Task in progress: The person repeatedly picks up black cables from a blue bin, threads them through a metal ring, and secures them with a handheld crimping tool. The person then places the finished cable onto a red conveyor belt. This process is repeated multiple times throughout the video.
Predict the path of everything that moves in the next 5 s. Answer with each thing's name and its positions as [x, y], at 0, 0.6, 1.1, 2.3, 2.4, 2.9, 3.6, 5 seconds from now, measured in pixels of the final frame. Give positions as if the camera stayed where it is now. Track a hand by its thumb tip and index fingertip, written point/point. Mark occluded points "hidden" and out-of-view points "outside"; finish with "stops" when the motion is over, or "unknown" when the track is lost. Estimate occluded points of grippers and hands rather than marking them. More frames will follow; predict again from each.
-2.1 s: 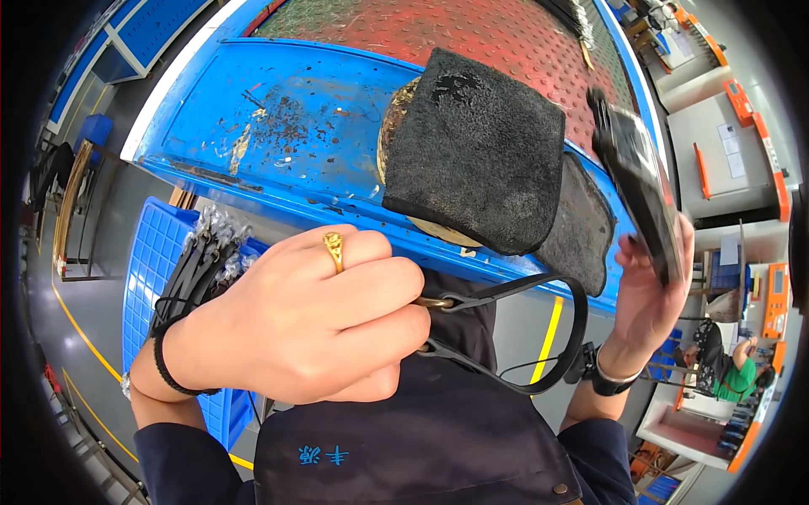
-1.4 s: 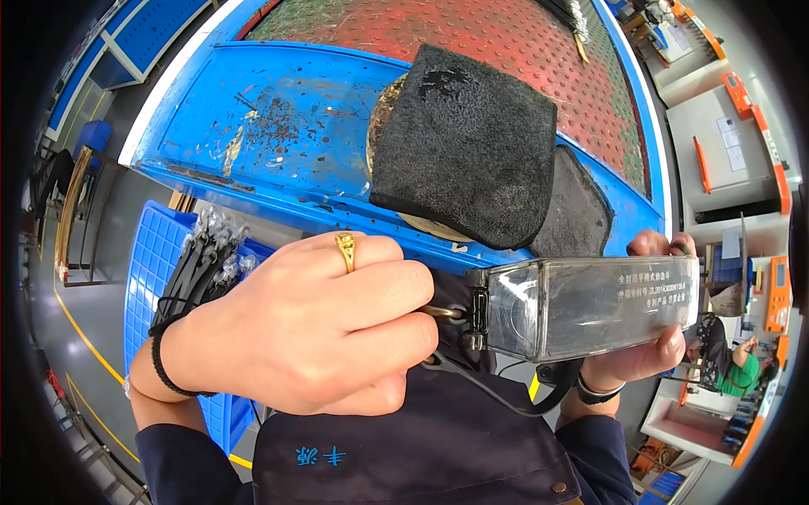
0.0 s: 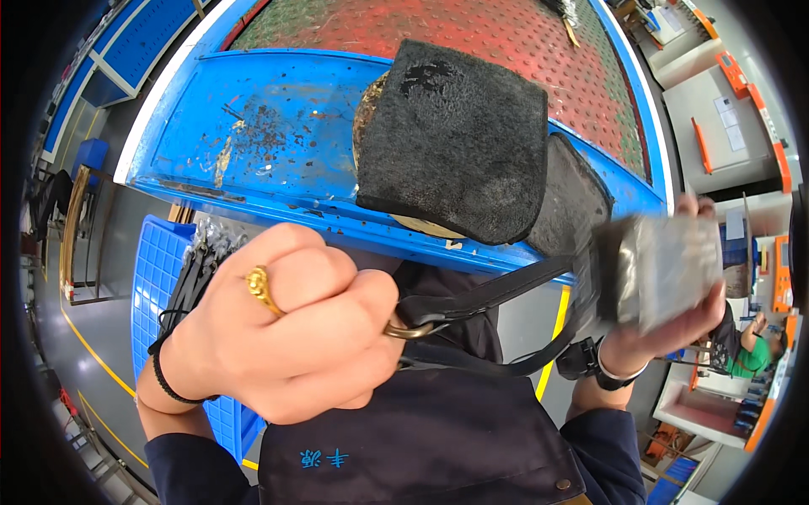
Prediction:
black leather strap with brass rings: [512, 284] [499, 286] [559, 254] [534, 308] [534, 307] [540, 318] [528, 317] [539, 299]
clear plastic edge-paint roller applicator: [651, 271] [511, 128] stops
left hand: [396, 388]/[360, 334] [363, 372]/[345, 324] [450, 352]/[431, 309] [417, 374]/[403, 342] [415, 369]/[404, 341] [396, 367]/[415, 350] [405, 383]/[396, 354] [455, 409]/[409, 352]
right hand: [725, 279]/[697, 195] [596, 207]/[599, 182] [512, 444]/[513, 340] [606, 249]/[598, 233] [599, 250]/[594, 238] [524, 409]/[513, 349] [596, 259]/[583, 242] [637, 326]/[607, 278]

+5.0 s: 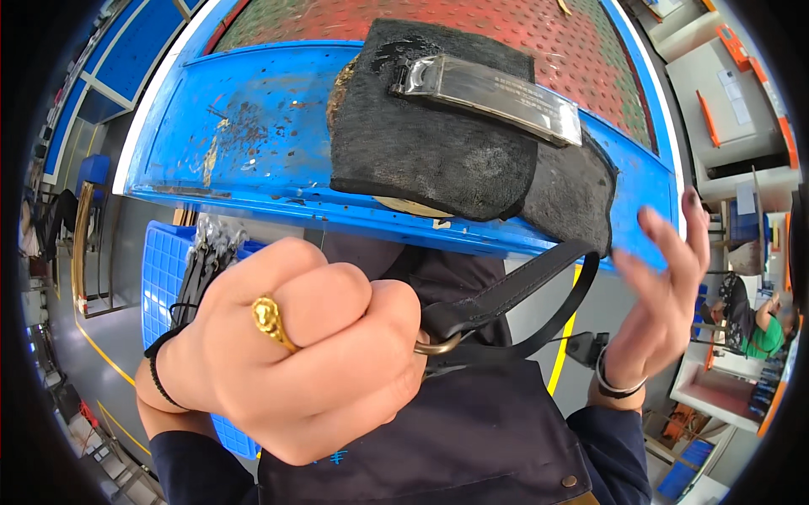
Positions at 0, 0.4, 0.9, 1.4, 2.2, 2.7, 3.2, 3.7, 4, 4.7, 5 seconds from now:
black leather strap with brass rings: [525, 280] [527, 300] [526, 307] [519, 313] [527, 288] [499, 279] outside [311, 17] [482, 43] [538, 94] [521, 91]
clear plastic edge-paint roller applicator: [493, 97] [493, 97] [493, 97] [493, 97] [493, 97] [493, 97] [493, 97] [595, 119] [699, 220] [621, 249] [618, 254]
left hand: [430, 404]/[380, 341] [410, 426]/[362, 343] [412, 394]/[378, 348] [408, 396]/[373, 352] [439, 403]/[386, 348] [401, 393]/[353, 332] [131, 217]/[163, 182] [132, 184]/[146, 174] [287, 225]/[314, 186] [360, 263]/[394, 225] [356, 255]/[384, 225]
right hand: [644, 310]/[610, 255] [631, 219]/[618, 189] [575, 418]/[540, 318] [634, 269]/[579, 213] [529, 460]/[520, 399] [695, 265]/[681, 208] [564, 154]/[592, 94] [657, 181]/[655, 131] [766, 289]/[748, 184] [735, 316]/[725, 174] [722, 340]/[730, 186]

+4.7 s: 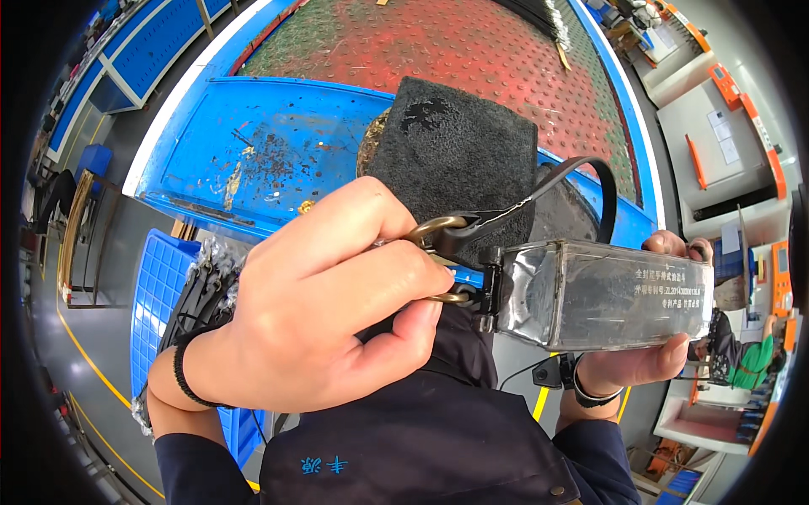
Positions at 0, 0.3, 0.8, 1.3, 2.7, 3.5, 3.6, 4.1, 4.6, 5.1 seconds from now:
black leather strap with brass rings: [546, 184] [534, 180] [551, 189] [495, 106] [585, 193] [590, 202] [588, 203] [489, 111] [535, 170] [500, 113]
clear plastic edge-paint roller applicator: [597, 297] [594, 301] [592, 298] [734, 254] [518, 158] stops
left hand: [399, 303]/[433, 276] [396, 297]/[424, 275] [400, 307]/[436, 286] [348, 253]/[349, 230] [409, 308]/[415, 305] [416, 315]/[431, 326] [411, 319]/[428, 318] [393, 315]/[365, 292] [423, 364]/[398, 336] [378, 320]/[386, 299]
right hand: [690, 341]/[693, 229] [680, 360]/[697, 238] [693, 330]/[682, 220] [737, 299]/[728, 235] [559, 376]/[547, 306] [502, 428]/[476, 338] [571, 402]/[532, 323] [615, 274]/[602, 259] [532, 401]/[520, 343] [584, 269]/[577, 258]

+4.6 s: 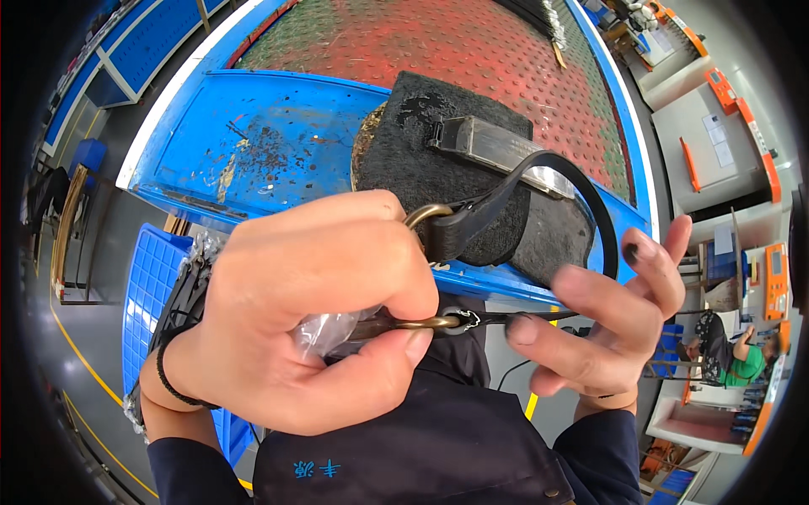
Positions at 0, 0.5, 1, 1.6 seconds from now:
black leather strap with brass rings: [537, 160] [502, 104] [549, 162] [540, 165]
left hand: [422, 357]/[397, 327] [375, 312]/[385, 289] [422, 325]/[433, 313] [411, 338]/[410, 321]
right hand: [532, 395]/[519, 337] [579, 267]/[572, 255] [545, 420]/[511, 317] [626, 349]/[582, 244]

